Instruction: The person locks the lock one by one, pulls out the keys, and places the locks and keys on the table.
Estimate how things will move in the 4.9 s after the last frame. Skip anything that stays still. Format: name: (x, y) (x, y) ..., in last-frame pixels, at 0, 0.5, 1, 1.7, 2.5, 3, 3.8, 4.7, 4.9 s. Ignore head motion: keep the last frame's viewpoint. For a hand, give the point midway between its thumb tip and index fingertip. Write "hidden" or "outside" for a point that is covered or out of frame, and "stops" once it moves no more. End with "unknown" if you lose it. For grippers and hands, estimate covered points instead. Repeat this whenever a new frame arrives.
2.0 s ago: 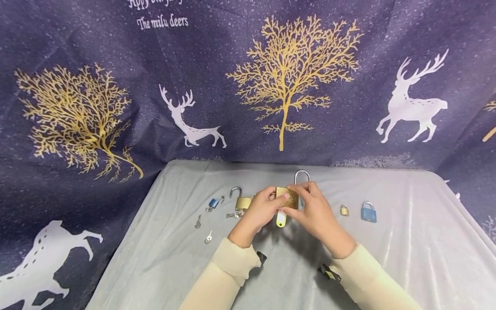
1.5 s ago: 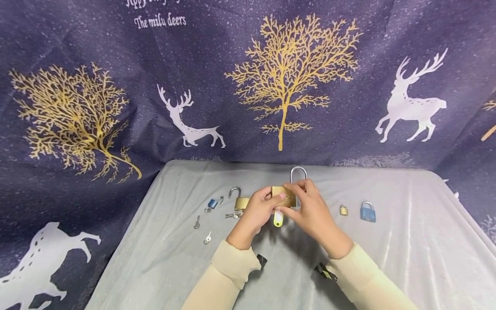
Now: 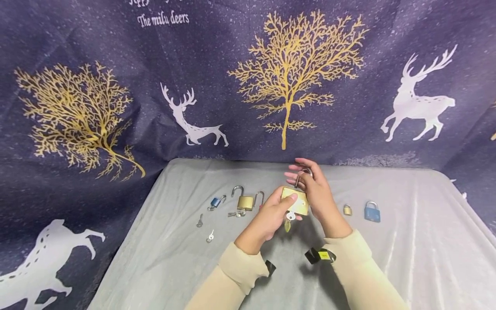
large brass padlock: (295, 199) (295, 202) (296, 205) (291, 204) (291, 201) (295, 200) (304, 190) (302, 176) (303, 176)
key with yellow tag: (288, 221) (289, 223) (288, 228) (282, 224) (283, 224) (287, 223) (289, 220) (290, 210) (290, 210)
right hand: (298, 166) (301, 168) (306, 171) (298, 174) (298, 173) (303, 170) (317, 159) (304, 162) (304, 163)

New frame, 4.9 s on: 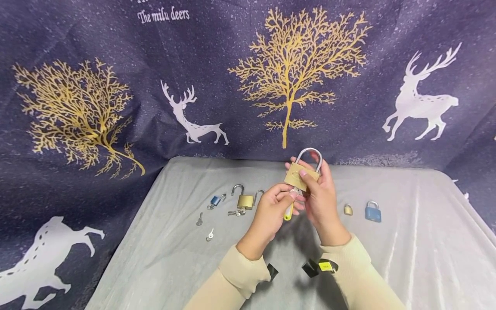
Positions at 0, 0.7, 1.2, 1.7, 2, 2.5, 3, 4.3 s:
large brass padlock: (303, 175) (305, 174) (308, 173) (315, 169) (321, 168) (337, 176) (370, 186) (404, 207)
key with yellow tag: (290, 209) (291, 211) (292, 212) (287, 206) (274, 194) (246, 185) (215, 198) (182, 232)
left hand: (297, 193) (297, 193) (300, 192) (292, 190) (277, 183) (246, 181) (216, 185) (184, 218)
right hand: (304, 161) (307, 161) (311, 159) (319, 156) (326, 155) (338, 163) (370, 174) (402, 199)

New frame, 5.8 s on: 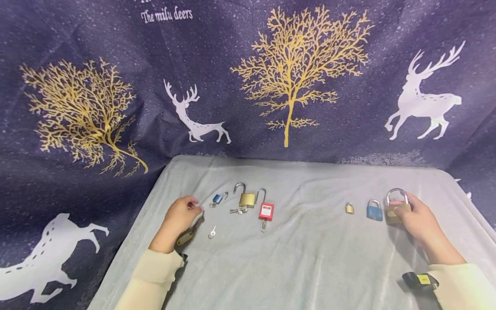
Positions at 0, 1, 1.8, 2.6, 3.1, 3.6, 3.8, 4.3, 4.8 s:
small blue padlock: (218, 198) (219, 197) (219, 196) (234, 185) (252, 186) (268, 186) (272, 188) (278, 188) (280, 191)
small silver key: (213, 205) hidden hidden hidden hidden (265, 198) (269, 200) hidden hidden
left hand: (198, 207) (215, 198) (215, 199) (234, 187) (253, 188) (269, 189) (273, 191) (280, 191) (282, 192)
right hand: (395, 202) (408, 201) (403, 205) (367, 186) (327, 187) (301, 185) (293, 184) (284, 180) (284, 182)

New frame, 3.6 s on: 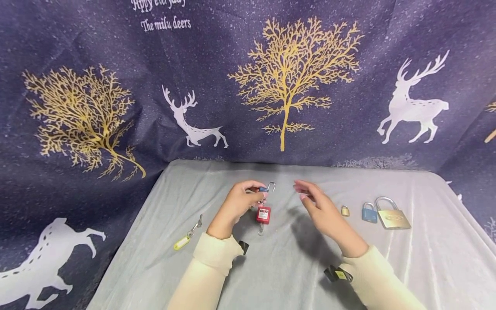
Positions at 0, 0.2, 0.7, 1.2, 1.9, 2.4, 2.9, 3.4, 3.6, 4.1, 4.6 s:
small blue padlock: (264, 189) (268, 191) (274, 191) (276, 194) (277, 192) (281, 194) (285, 192) (283, 190) (283, 190) (280, 187) (286, 185)
small silver key: (262, 201) (266, 203) hidden hidden (276, 205) (278, 209) (279, 207) (281, 204) (281, 203) (282, 200) (284, 196)
left hand: (265, 192) (270, 194) (276, 195) (279, 195) (279, 195) (282, 198) (287, 199) (285, 196) (285, 195) (283, 193) (287, 196)
right hand: (297, 188) (289, 187) (280, 183) (280, 185) (282, 183) (282, 185) (286, 183) (286, 182) (285, 182) (283, 182) (289, 177)

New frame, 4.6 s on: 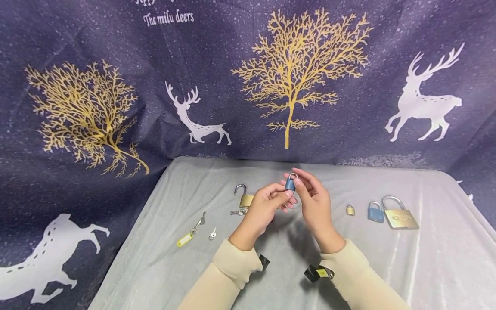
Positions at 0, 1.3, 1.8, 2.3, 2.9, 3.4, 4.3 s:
small blue padlock: (291, 183) (295, 181) (293, 182) (294, 181) (297, 181) (317, 184) (344, 212)
small silver key: (288, 195) (292, 191) (290, 193) (290, 193) (283, 185) (261, 184) (228, 187)
left hand: (291, 195) (293, 193) (294, 193) (293, 193) (284, 187) (264, 183) (227, 187)
right hand: (294, 175) (298, 173) (298, 172) (298, 172) (302, 171) (319, 176) (345, 207)

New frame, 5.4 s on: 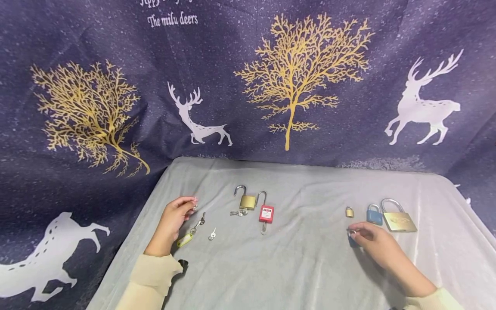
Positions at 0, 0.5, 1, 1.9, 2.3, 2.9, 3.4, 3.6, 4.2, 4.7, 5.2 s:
small silver key: (194, 206) (193, 220) stops
medium brass padlock with keys: (247, 201) (247, 201) (247, 201) (247, 201) (247, 201) (250, 201) (250, 199) (250, 199) (259, 190) (283, 195) (287, 195)
left hand: (195, 202) (192, 219) (191, 220) (229, 202) (240, 201) (247, 203) (249, 206) (249, 204) (258, 194) (284, 199) (289, 201)
right hand: (351, 233) (351, 233) (351, 233) (352, 233) (353, 229) (343, 213) (322, 204) (314, 200) (291, 189) (288, 175) (294, 176)

